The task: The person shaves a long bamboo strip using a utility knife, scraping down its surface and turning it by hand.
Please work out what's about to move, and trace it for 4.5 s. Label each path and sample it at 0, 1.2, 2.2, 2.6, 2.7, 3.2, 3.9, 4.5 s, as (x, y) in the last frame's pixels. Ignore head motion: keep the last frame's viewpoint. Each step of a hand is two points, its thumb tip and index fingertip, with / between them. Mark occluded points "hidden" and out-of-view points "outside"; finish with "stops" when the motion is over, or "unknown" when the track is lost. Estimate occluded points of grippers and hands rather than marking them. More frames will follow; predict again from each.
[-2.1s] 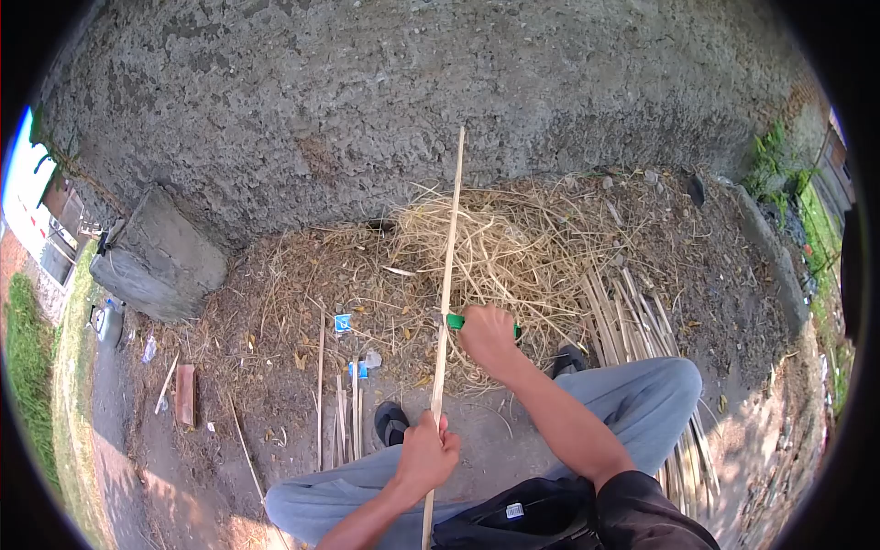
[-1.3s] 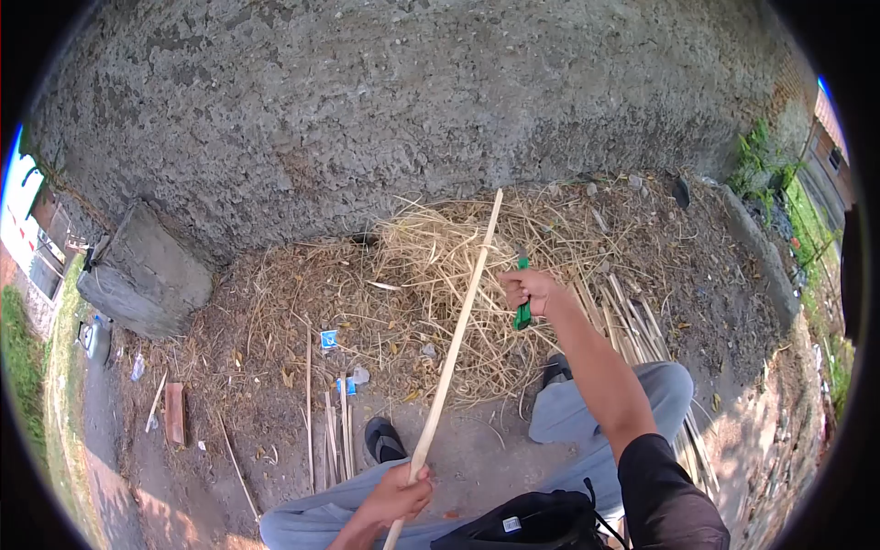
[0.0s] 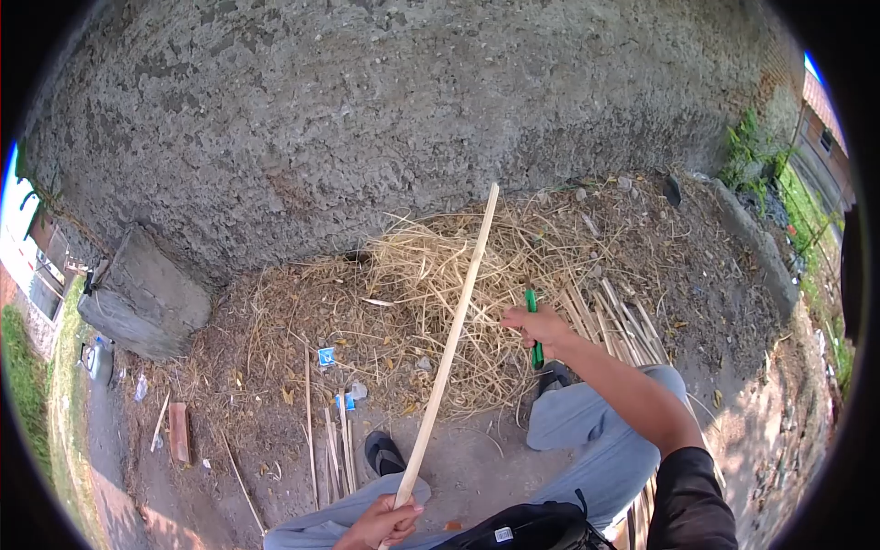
long bamboo strip: (444, 371) (408, 381) (448, 393) (448, 389) (449, 387) (445, 385) (387, 387) (423, 384)
green utility knife: (535, 326) (563, 281) (519, 301) (516, 297) (518, 295) (514, 298) (495, 337) (503, 292)
left hand: (420, 510)/(408, 515) outside outside outside outside outside (365, 547)/(360, 545) outside
right hand: (507, 306)/(509, 318) (540, 280)/(543, 274) (492, 277)/(501, 290) (495, 277)/(495, 293) (495, 276)/(493, 289) (494, 277)/(489, 287) (478, 356)/(483, 359) (487, 267)/(477, 266)

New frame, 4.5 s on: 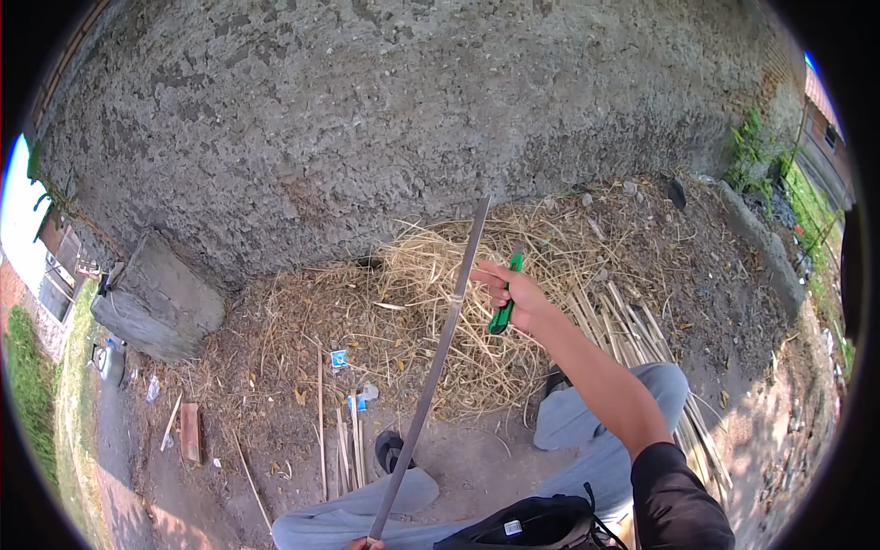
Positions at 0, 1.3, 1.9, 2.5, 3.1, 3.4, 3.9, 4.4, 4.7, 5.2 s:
long bamboo strip: (432, 379) (455, 383) (443, 383) (481, 383) (487, 383) (476, 380) (435, 382) (436, 386) (440, 388) (446, 379)
green utility knife: (507, 291) (542, 314) (501, 382) (520, 360) (519, 356) (517, 351) (467, 400) (456, 422) (461, 424) (464, 427)
left hand: (376, 542)/(372, 541) (382, 547)/(378, 545) (398, 521)/(395, 520) (461, 479)/(432, 449) (450, 446)/(476, 456) (457, 453)/(473, 456) (441, 444)/(449, 442) (431, 436)/(456, 444) (433, 435)/(451, 449) (438, 435)/(452, 450)
right hand: (492, 268)/(483, 268) (515, 308)/(519, 298) (472, 370)/(464, 366) (493, 356)/(489, 350) (502, 345)/(494, 335) (500, 346)/(497, 340) (469, 409)/(461, 393) (462, 431)/(453, 410) (462, 432)/(454, 415) (463, 435)/(455, 419)

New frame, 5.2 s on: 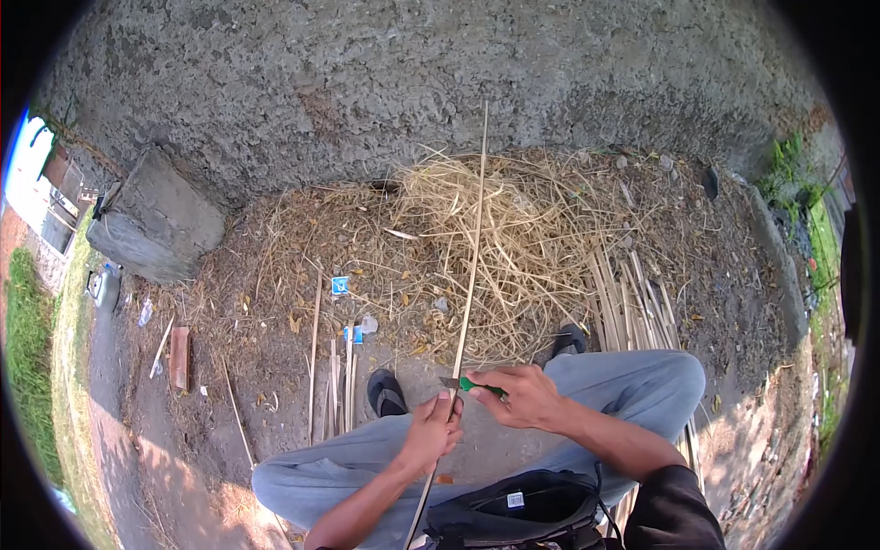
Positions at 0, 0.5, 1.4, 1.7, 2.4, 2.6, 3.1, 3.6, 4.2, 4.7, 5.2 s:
long bamboo strip: (465, 327) (461, 337) (458, 338) (457, 326) (454, 327) (455, 319) (486, 326) (485, 325) (484, 343) (479, 351) (474, 358)
green utility knife: (478, 386) (475, 383) (475, 381) (473, 378) (470, 375) (472, 375) (514, 321) (516, 312) (554, 277) (552, 290) (550, 304)
left hand: (447, 391)/(460, 411) (446, 390)/(461, 410) (446, 392)/(459, 414) (444, 393)/(453, 412) (439, 393)/(454, 418) (444, 395)/(444, 412) (456, 415)/(461, 436) (442, 443)/(446, 462) (387, 500)/(387, 518) unknown
right hand: (477, 396)/(470, 376) (478, 392)/(477, 382) (471, 389)/(479, 383) (469, 385)/(479, 381) (467, 384)/(478, 378) (467, 385)/(478, 380) (505, 321)/(513, 318) (511, 309)/(520, 306) (545, 277)/(553, 278) unknown

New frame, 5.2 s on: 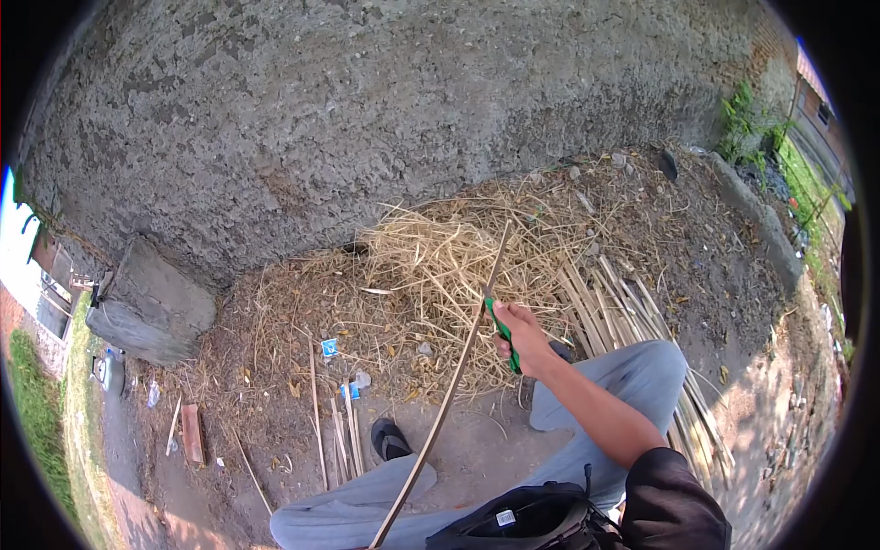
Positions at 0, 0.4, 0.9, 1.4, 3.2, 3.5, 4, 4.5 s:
long bamboo strip: (450, 392) (455, 381) (449, 372) (440, 372) (441, 442) (416, 412) (431, 411) (442, 405)
green utility knife: (502, 330) (508, 325) (502, 333) (483, 329) (532, 290) (498, 326) (468, 369) (473, 373)
left hand: (367, 548)/outside (368, 539)/(355, 527) (415, 453)/(400, 438) (399, 484)/(407, 485) (390, 549)/outside (391, 516)/(393, 527) (393, 512)/(405, 531) (402, 510)/(419, 526)
right hand: (498, 305)/(490, 316) (506, 298)/(490, 303) (494, 304)/(487, 311) (482, 336)/(478, 328) (521, 287)/(529, 288) (486, 326)/(491, 319) (458, 376)/(464, 368) (462, 382)/(465, 369)

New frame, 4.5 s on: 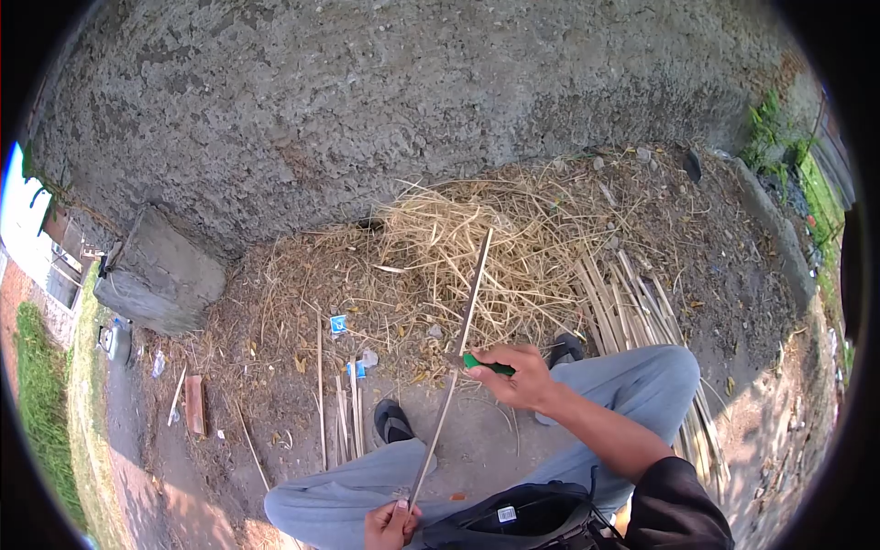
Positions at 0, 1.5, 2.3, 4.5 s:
long bamboo strip: (450, 393) (411, 415) (431, 395) (407, 418)
green utility knife: (485, 364) (552, 283) (471, 370) (519, 327)
left hand: (400, 500)/(416, 517) (368, 544)/outside (401, 506)/(416, 514) (371, 541)/outside
right hand: (474, 373)/(477, 359) (540, 283)/(544, 289) (463, 377)/(465, 365) (508, 332)/(521, 331)

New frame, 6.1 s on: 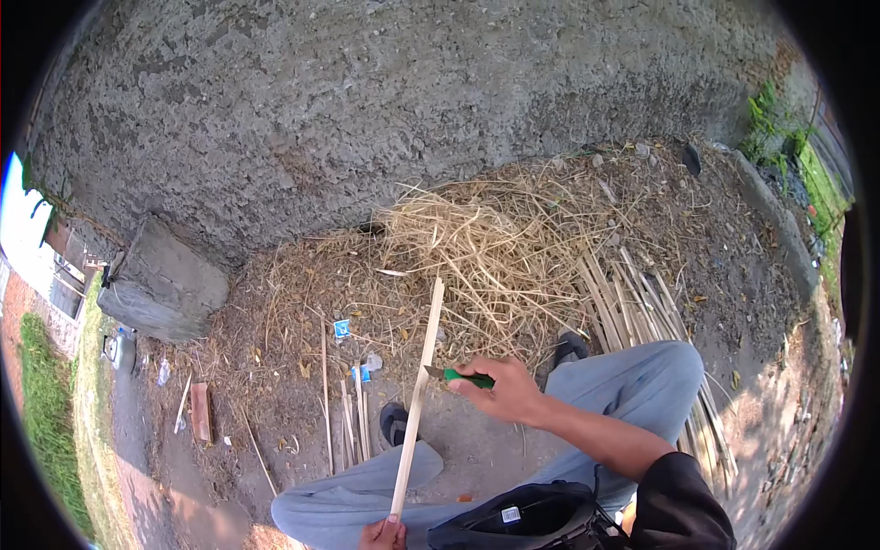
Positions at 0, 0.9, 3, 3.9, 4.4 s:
long bamboo strip: (414, 417) hidden (435, 427) (432, 421) hidden
green utility knife: (467, 377) hidden (529, 315) (486, 354) hidden

